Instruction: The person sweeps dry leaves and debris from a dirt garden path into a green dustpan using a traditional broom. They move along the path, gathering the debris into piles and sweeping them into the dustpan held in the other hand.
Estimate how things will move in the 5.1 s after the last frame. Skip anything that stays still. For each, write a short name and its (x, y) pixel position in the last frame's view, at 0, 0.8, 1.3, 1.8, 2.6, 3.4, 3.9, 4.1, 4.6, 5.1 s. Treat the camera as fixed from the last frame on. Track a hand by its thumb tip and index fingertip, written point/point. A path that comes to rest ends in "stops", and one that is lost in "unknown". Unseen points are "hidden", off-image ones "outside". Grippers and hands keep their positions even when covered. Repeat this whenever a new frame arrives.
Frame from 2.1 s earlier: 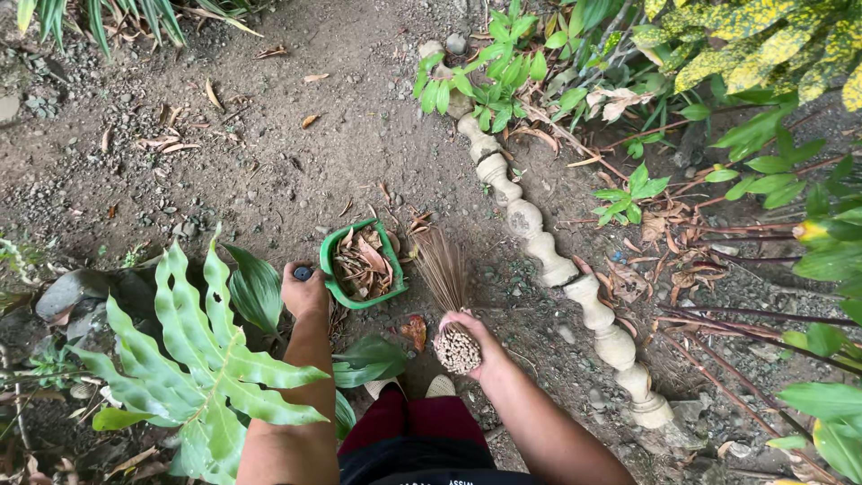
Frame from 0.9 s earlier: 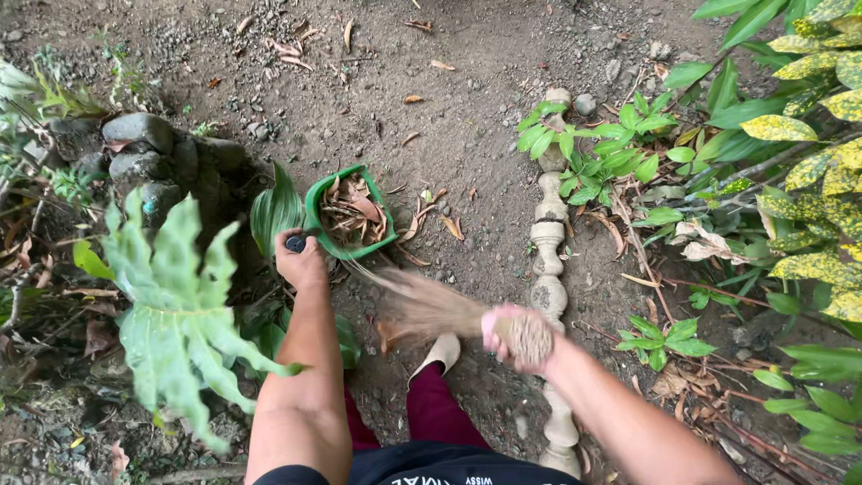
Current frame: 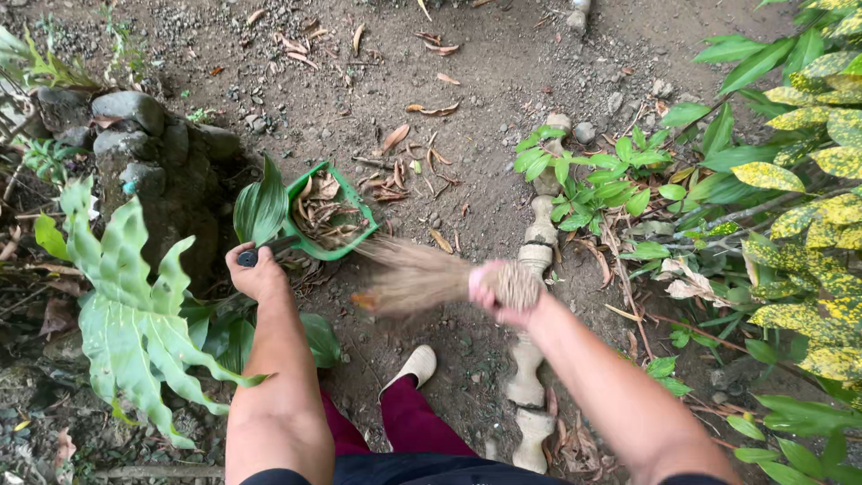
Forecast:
green long-handled dustpan: (326, 216) (322, 199) (306, 171) (317, 143) (348, 105) (347, 75) (365, 46) (359, 25) outside outside
stick broom: (444, 280) (451, 193) (403, 191) (430, 156) (476, 104) (482, 46) (539, 23) (533, 6) outside outside
heap of dry leaves: (327, 209) (329, 191) (312, 162) (323, 132) (352, 92) (346, 65) (366, 33) (358, 12) outside outside
broad orange dry leaf: (364, 300) (373, 264) stops
left hand: (263, 249)/(249, 246) (256, 206)/(244, 202) (257, 169)/(243, 165) (262, 149)/(250, 146) (306, 127)/(293, 124) (304, 110)/(292, 110) (311, 78)/(298, 76) (317, 51)/(304, 49) outside outside
right hand: (488, 263)/(472, 280) (492, 228)/(480, 248) (392, 198)/(393, 208) (426, 183)/(426, 188) (470, 123)/(469, 132) (530, 79)/(519, 89) (572, 66)/(567, 73) (532, 57)/(536, 62) (518, 16)/(514, 24) (498, 15)/(487, 15)

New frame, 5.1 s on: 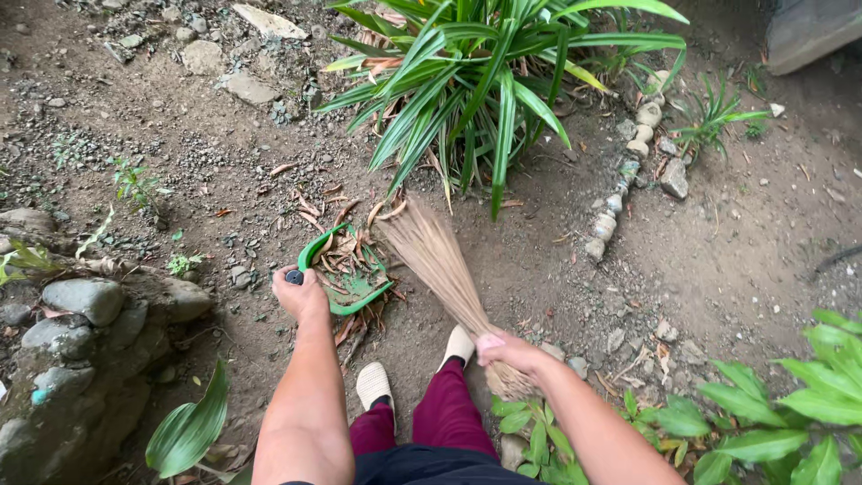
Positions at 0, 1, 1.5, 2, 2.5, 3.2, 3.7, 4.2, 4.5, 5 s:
green long-handled dustpan: (342, 271) (381, 240) (366, 247) (326, 228) (304, 217) (310, 226) (316, 243) (335, 302) (338, 357) (418, 414)
stick broom: (453, 290) (510, 226) (465, 217) (435, 156) (418, 156) (372, 160) (285, 122) (369, 157) (382, 225) (408, 218)
heap of dry leaves: (346, 256) (382, 227) (367, 236) (325, 216) (302, 205) (303, 219) (305, 238) (323, 299) (325, 356) (410, 417)
left hand: (309, 272)/(296, 270) (351, 255)/(333, 253) (340, 257)/(322, 257) (302, 250)/(284, 251) (280, 244)/(263, 246) (293, 263)/(277, 269) (313, 292)/(300, 304) (338, 371)/(333, 385) (352, 426)/(350, 443) (446, 482)/outside
right hand: (486, 360)/(479, 338) (577, 301)/(563, 255) (504, 271)/(496, 246) (466, 205)/(468, 169) (490, 186)/(468, 158) (439, 165)/(416, 149) (359, 130)/(352, 127) (434, 114)/(400, 123) (444, 169)/(418, 180) (458, 171)/(430, 182)

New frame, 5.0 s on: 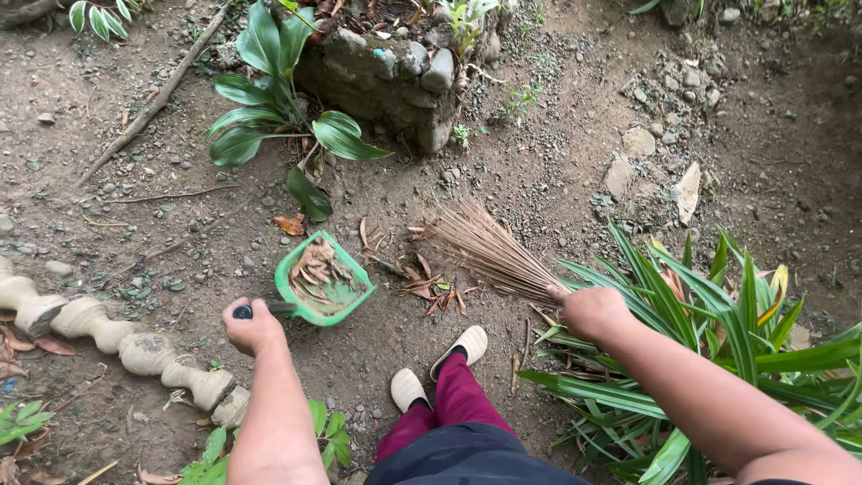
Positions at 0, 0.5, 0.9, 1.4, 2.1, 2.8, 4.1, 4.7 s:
green long-handled dustpan: (322, 282) (343, 326) (342, 307) (333, 274) (350, 274) (370, 279) (364, 278) (378, 266)
stick broom: (506, 261) (364, 270) (447, 248) (287, 231) (463, 230) (391, 197) (426, 192) (588, 239)
heap of dry leaves: (321, 273) (340, 318) (338, 301) (334, 273) (348, 266) (367, 272) (361, 270) (376, 254)
left hand: (259, 300)/(245, 301) (288, 340)/(274, 344) (303, 319)/(290, 321) (315, 302)/(298, 302) (326, 294)/(311, 293) (341, 301)/(324, 299) (349, 290)/(333, 288) (363, 268)/(349, 264)
right hand: (560, 309)/(546, 285) (422, 299)/(419, 287) (501, 278)/(480, 260) (345, 266)/(339, 251) (511, 256)/(502, 244) (429, 233)/(432, 229) (472, 211)/(479, 211) (617, 274)/(625, 270)

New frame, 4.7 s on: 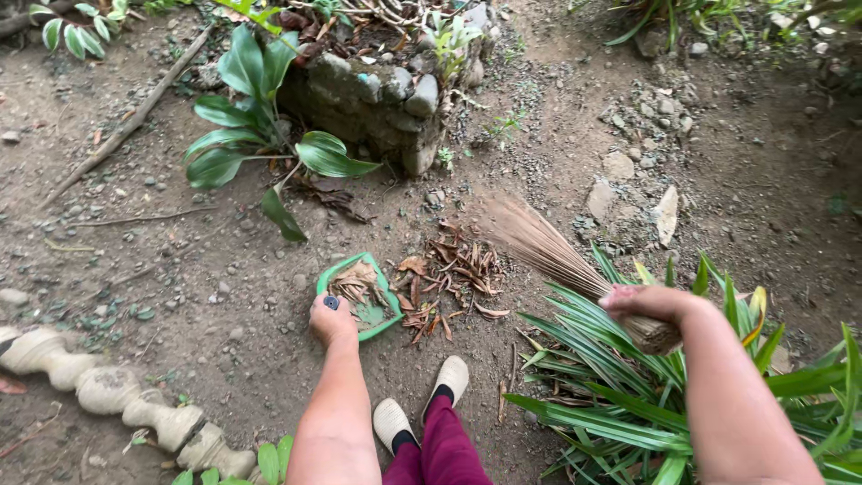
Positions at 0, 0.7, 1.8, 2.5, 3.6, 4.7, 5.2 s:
green long-handled dustpan: (358, 296) (374, 264) (361, 193) (348, 185) (362, 218) (544, 115) (590, 21)
stick broom: (572, 269) (531, 289) (470, 338) (399, 248) (397, 273) (619, 178) (674, 51)
heap of dry leaves: (357, 284) (386, 251) (384, 190) (374, 192) (379, 210) (553, 116) (599, 21)
left hand: (343, 299)/(328, 295) (381, 261)/(369, 249) (373, 202)/(370, 187) (361, 197)/(360, 183) (334, 204)/(326, 208) (508, 78)/(500, 88) outside
right hand: (603, 305)/(611, 301) (583, 358)/(578, 350) (435, 365)/(438, 367) (406, 312)/(406, 309) (391, 359)/(420, 322) (647, 267)/(650, 225) (714, 121)/(709, 93)

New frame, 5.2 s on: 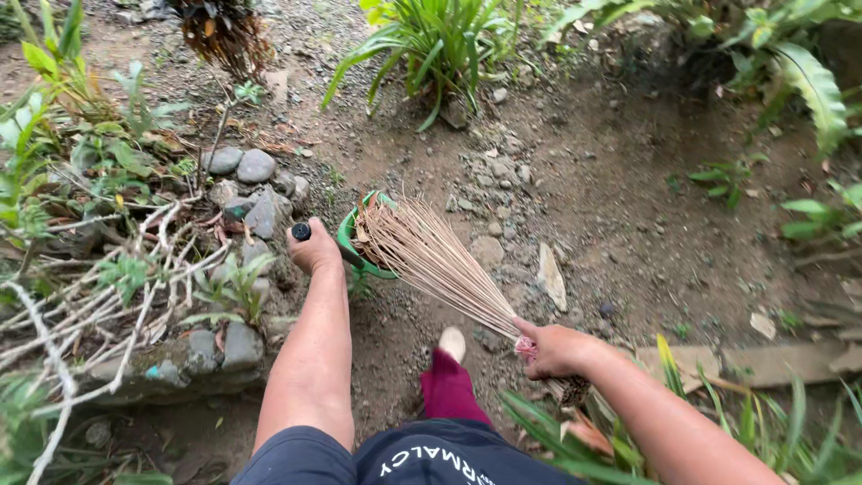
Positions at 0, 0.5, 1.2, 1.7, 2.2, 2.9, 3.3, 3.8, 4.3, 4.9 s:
green long-handled dustpan: (366, 237) (349, 108) outside outside outside outside outside outside outside outside
stick broom: (458, 283) (441, 109) outside outside outside outside outside outside outside outside
heap of dry leaves: (376, 233) (349, 147) (308, 14) outside outside outside outside outside outside outside
left hand: (312, 220)/(307, 231) (292, 96)/(292, 107) outside outside outside outside outside outside outside outside
right hand: (533, 374)/(516, 312) (515, 150)/(487, 119) outside outside outside outside outside outside outside outside

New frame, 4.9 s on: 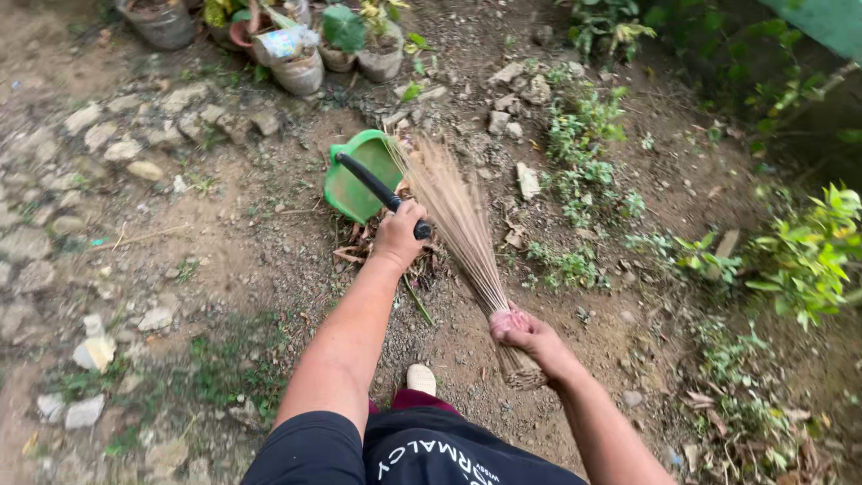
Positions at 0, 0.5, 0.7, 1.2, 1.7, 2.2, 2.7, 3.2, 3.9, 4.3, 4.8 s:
green long-handled dustpan: (365, 176) (258, 223) (154, 333) outside outside outside outside outside outside outside hidden
stick broom: (467, 256) (387, 264) (316, 319) outside outside outside outside outside outside outside hidden
left hand: (421, 228)/(424, 214) (324, 256)/(310, 249) (243, 327)/(222, 328) outside outside outside outside outside unknown
right hand: (499, 335)/(503, 312) (459, 346)/(452, 299) (407, 374)/(389, 326) outside outside outside outside outside outside outside unknown

